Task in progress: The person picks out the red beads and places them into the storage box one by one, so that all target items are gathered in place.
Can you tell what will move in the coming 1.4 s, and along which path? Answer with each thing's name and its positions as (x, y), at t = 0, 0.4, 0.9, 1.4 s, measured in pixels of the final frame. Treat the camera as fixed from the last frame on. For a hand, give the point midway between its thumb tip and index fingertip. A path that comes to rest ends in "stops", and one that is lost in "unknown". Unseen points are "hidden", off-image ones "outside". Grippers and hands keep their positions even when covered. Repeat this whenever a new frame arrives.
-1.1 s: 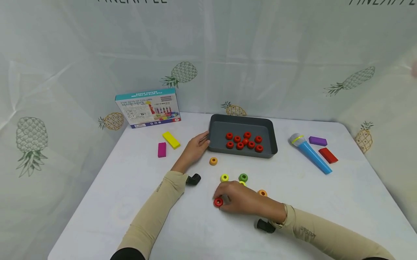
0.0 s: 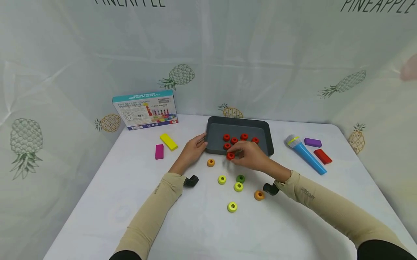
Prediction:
red ring bead: (231, 155) (234, 146) (236, 135) (235, 131)
right hand: (231, 159) (235, 148) (237, 135) (237, 132)

